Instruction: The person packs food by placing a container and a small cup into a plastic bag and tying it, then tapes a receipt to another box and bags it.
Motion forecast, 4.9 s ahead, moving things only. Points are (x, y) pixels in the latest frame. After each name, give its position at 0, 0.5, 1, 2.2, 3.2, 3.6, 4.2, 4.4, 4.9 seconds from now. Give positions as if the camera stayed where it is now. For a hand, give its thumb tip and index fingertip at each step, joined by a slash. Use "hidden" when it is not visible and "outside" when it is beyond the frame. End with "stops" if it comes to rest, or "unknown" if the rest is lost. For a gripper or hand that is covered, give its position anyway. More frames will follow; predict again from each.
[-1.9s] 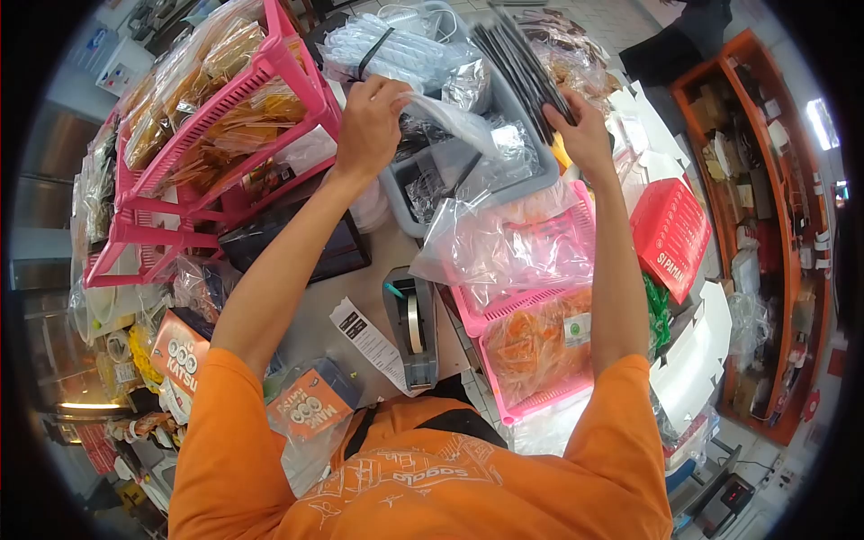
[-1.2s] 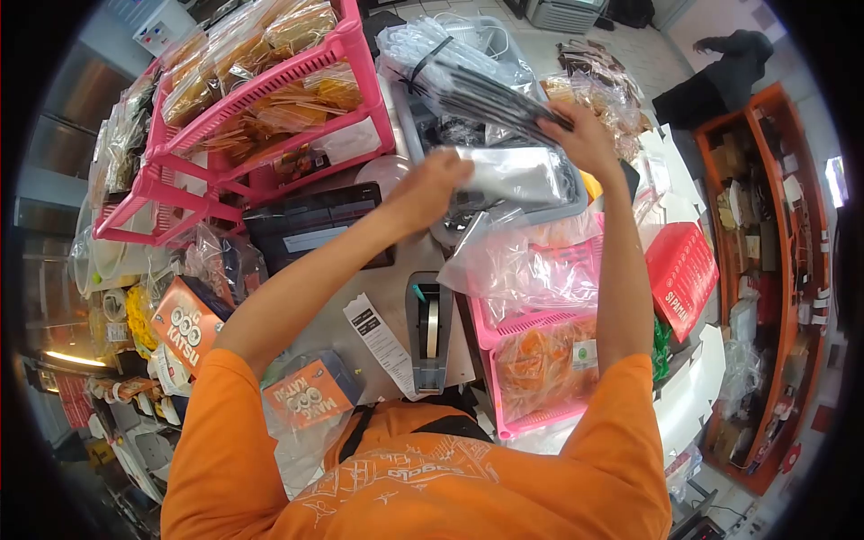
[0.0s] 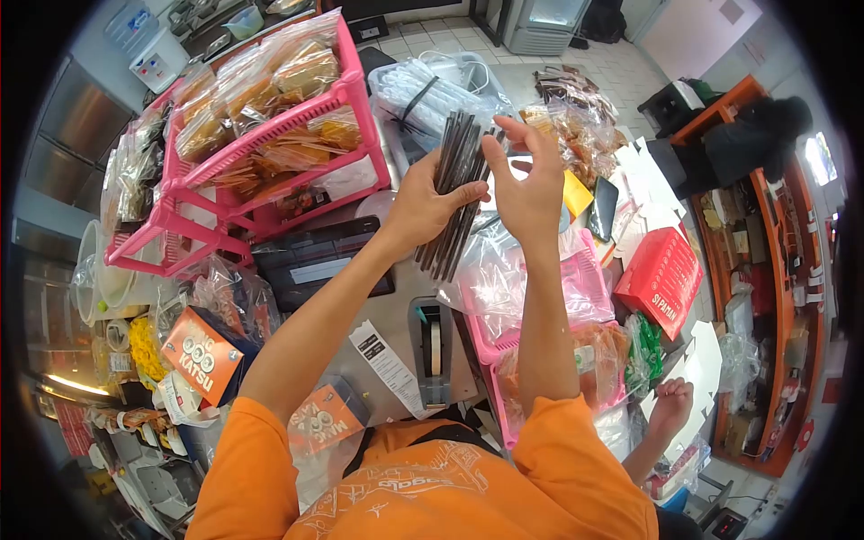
bundle of wrapped black straws: (456, 189) (452, 191) (471, 198) (448, 161) hidden hidden hidden hidden hidden
clear plastic bag containing an orange box: (321, 423) (321, 423) (321, 423) (321, 423) (326, 405) (291, 424) (330, 403) (339, 411) (314, 419)
left hand: (492, 183)/(478, 151) (446, 188)/(446, 174) (430, 223)/(429, 182) (428, 240)/(441, 162) (210, 483)/(207, 477) (193, 466)/(168, 435) (289, 485)/(275, 470) (291, 474)/(261, 442) (226, 465)/(212, 453)
right hand: (484, 144)/(500, 123) (488, 134)/(485, 145) (476, 193)/(516, 180) (710, 171)/(701, 169) (271, 430)/(262, 419) (291, 494)/(285, 472) (292, 454)/(283, 419) (296, 445)/(291, 428) (351, 426)/(340, 417)

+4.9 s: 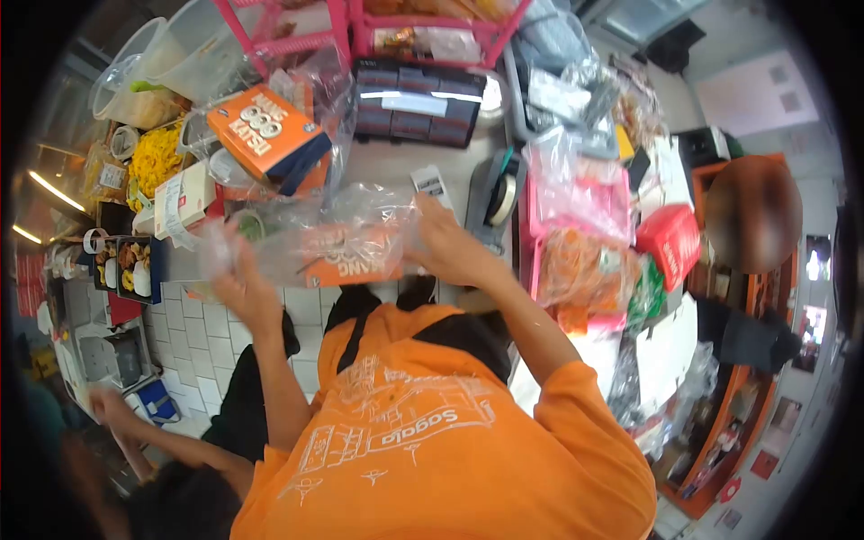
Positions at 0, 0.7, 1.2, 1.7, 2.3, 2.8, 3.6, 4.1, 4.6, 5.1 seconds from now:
single wrapped black straw: hidden hidden (320, 253) (360, 246) (345, 266) hidden hidden hidden hidden hidden
clear plastic bag containing an orange box: (344, 246) (343, 255) (331, 253) (349, 243) (337, 255) (360, 238) (342, 248) (347, 250) (356, 228) (364, 213)
left hand: (244, 241)/(230, 225) (223, 290)/(195, 249) (223, 302)/(206, 262) (230, 290)/(216, 246) (230, 293)/(176, 247) (385, 308)/(381, 280) (194, 261)/(198, 261) (316, 376)/(288, 345) (358, 438)/(354, 432) (404, 460)/(404, 458)
right hand: (420, 231)/(413, 218) (468, 43)/(483, 45) (477, 47)/(489, 51) (286, 284)/(290, 269) (385, 240)/(405, 220) (341, 284)/(341, 248) (427, 221)/(413, 209) (382, 273)/(375, 234) (364, 270)/(354, 251) (365, 277)/(370, 240)

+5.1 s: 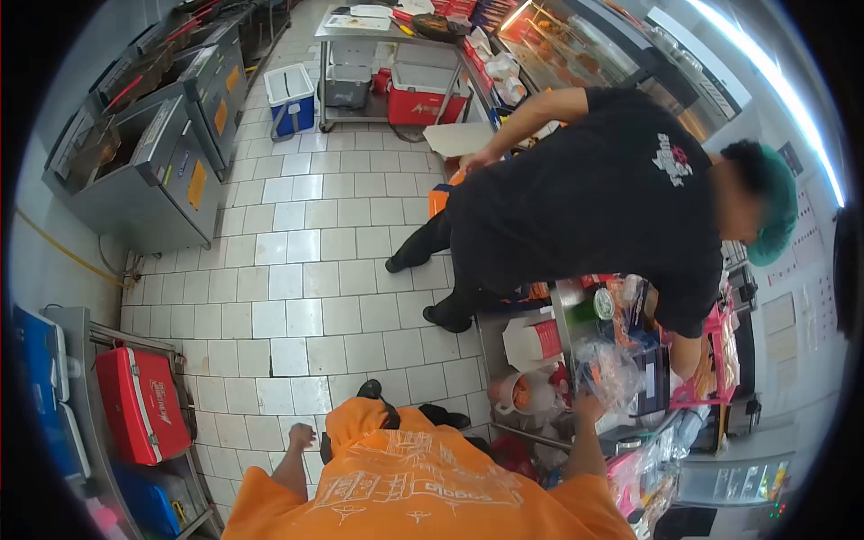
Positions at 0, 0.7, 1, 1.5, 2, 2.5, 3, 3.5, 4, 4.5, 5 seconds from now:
clear plastic bag containing an orange box: (605, 375) (599, 382) (595, 378) (600, 365) (598, 354) (591, 324) (593, 329) (593, 329) (593, 329) (593, 316) (604, 340)
small lidded cup of green drink: (597, 305) (597, 305) (597, 305) (597, 305) (592, 292) (583, 280) stops
left hand: (313, 436)/(315, 436) (333, 365)/(334, 364) (400, 367)/(402, 364) (589, 328)/(603, 309) (603, 311)/(610, 291) (583, 296)/(598, 278) (580, 296)/(589, 280) (592, 436)/(613, 423) (613, 373)/(629, 363) (653, 300)/(655, 292) (664, 299)/(671, 286)
right hand: (583, 388)/(601, 384) (580, 394)/(594, 392) (577, 390)/(587, 383) (592, 384)/(608, 375) (592, 381)/(600, 375) (589, 357)/(595, 353) (604, 415)/(620, 418) (615, 444)/(617, 461) (603, 448)/(606, 450) (628, 344)/(638, 340) (663, 375)/(672, 374)

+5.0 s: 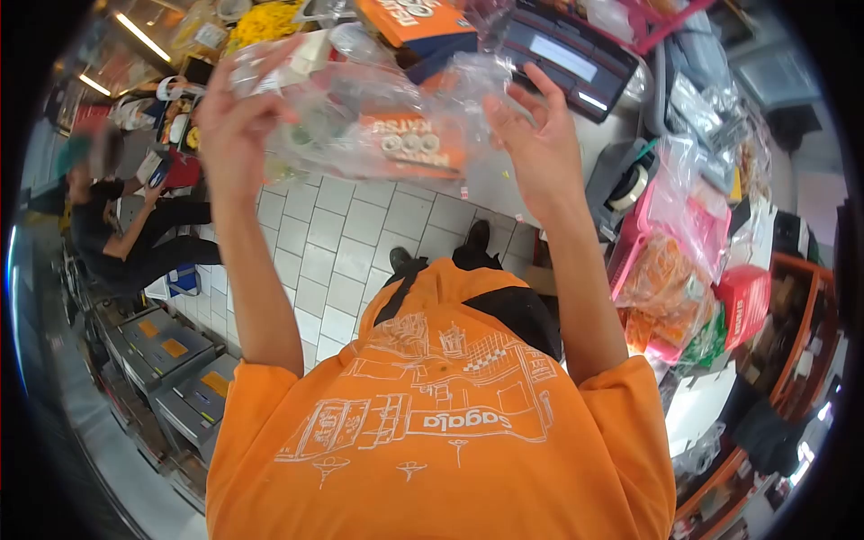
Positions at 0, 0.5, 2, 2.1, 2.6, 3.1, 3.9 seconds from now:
orange Mang Katsu box of rice and chicken: hidden (105, 200) (152, 186) (158, 175) (175, 140) (168, 179) (156, 165)
left hand: (259, 94)/(255, 55) (279, 122)/(276, 71) (210, 248)/(212, 238) (214, 246)/(216, 236) (198, 200)/(216, 183) (161, 206)/(176, 191) (151, 195)/(166, 186)
right hand: (490, 107)/(527, 66) (519, 112)/(510, 69) (178, 221)/(203, 188) (189, 204)/(215, 175) (249, 135)/(262, 114) (187, 81)/(203, 69) (225, 58)/(231, 54)

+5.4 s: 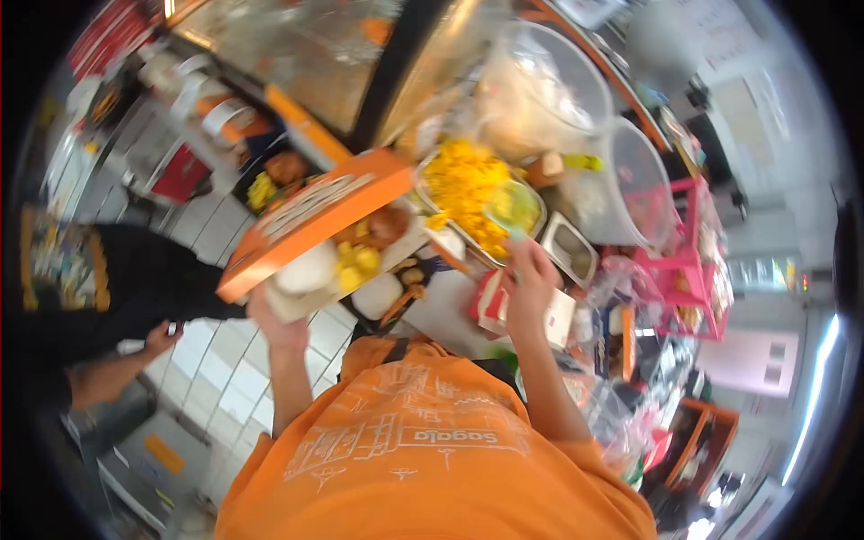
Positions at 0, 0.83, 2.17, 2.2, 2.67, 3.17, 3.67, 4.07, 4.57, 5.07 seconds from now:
clear plastic bag containing an orange box: (589, 398) (589, 398) (589, 398) (589, 398) (589, 398) (589, 398) (589, 398) (589, 398) (577, 395) (568, 391)
orange Mang Katsu box of rice and chicken: (331, 236) (381, 306) (435, 442) (437, 440) (474, 419) (543, 405) (598, 481) (605, 445) (587, 432) (590, 405)
pale green plastic scoop: (510, 209) (455, 181) (455, 181) (455, 181) (455, 181) hidden hidden hidden hidden hidden
small dark green garnish packet: hidden (626, 163) (451, 436) (453, 435) (477, 429) (545, 464) (596, 487) (603, 453) (589, 440) (594, 411)
small brown sauce sachet: hidden hidden hidden hidden hidden (753, 350) (613, 496) hidden hidden hidden
left hand: (260, 273)/(266, 249) (334, 364)/(317, 342) (411, 478)/(402, 456) (412, 473)/(407, 453) (454, 451)/(441, 427) (519, 460)/(524, 450) (588, 458)/(588, 448) (599, 435)/(600, 423) (569, 428)/(577, 411) (564, 410)/(573, 403)
right hand: (522, 241)/(510, 236) (629, 166)/(636, 163) (647, 186)/(643, 183) (661, 201)/(654, 193) (723, 318)/(727, 318) (752, 352)/(746, 354) (614, 498)/(613, 497) (627, 463)/(618, 447) (608, 445)/(604, 431) (609, 419)/(612, 406)

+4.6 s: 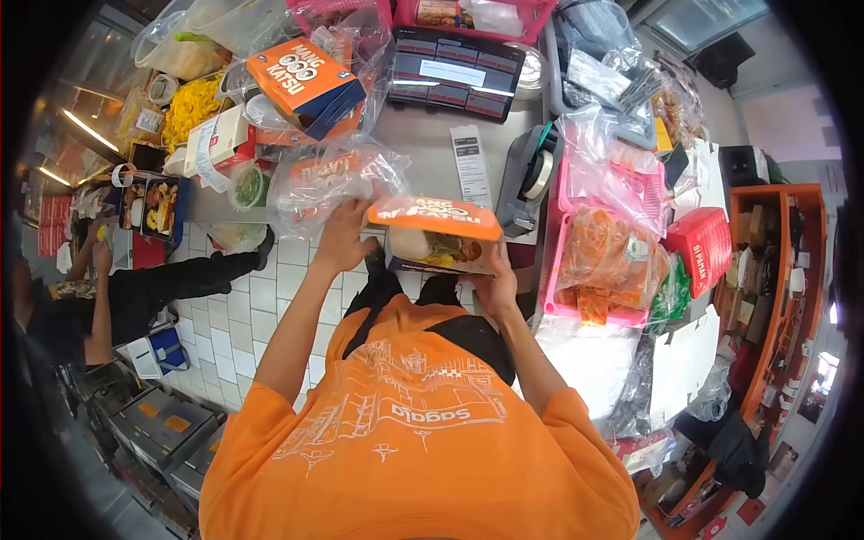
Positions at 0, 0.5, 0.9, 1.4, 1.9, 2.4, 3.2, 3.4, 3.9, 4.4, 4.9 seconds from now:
clear plastic bag containing an orange box: (331, 182) (298, 184) stops
orange Mang Katsu box of rice and chicken: (437, 234) (409, 189) (412, 181) (411, 174) (411, 170) (411, 166) (409, 161) (410, 168) (420, 170) stops
small dark green garnish packet: (443, 244) (411, 192) hidden hidden hidden hidden hidden hidden hidden hidden hidden
strip of clear tape: hidden hidden hidden hidden hidden hidden hidden hidden hidden (531, 233) (427, 204)
left hand: (374, 237)/(373, 206) (345, 213)/(342, 195) (356, 185)/(348, 158) (370, 186)/(373, 160) (388, 214)/(369, 166) (481, 228)/(488, 198) (417, 194)/(416, 150) (412, 197)/(421, 159) (427, 206)/(431, 164) (428, 201)/(427, 161) (425, 201)/(423, 161)
right hand: (496, 242)/(490, 221) (451, 192)/(469, 172) (474, 180)/(467, 150) (466, 180)/(464, 153) (438, 205)/(465, 153) (511, 229)/(567, 213) (449, 180)/(431, 151) (451, 191)/(429, 160) (485, 200)/(495, 181) (536, 232)/(525, 233) (435, 203)/(433, 221)

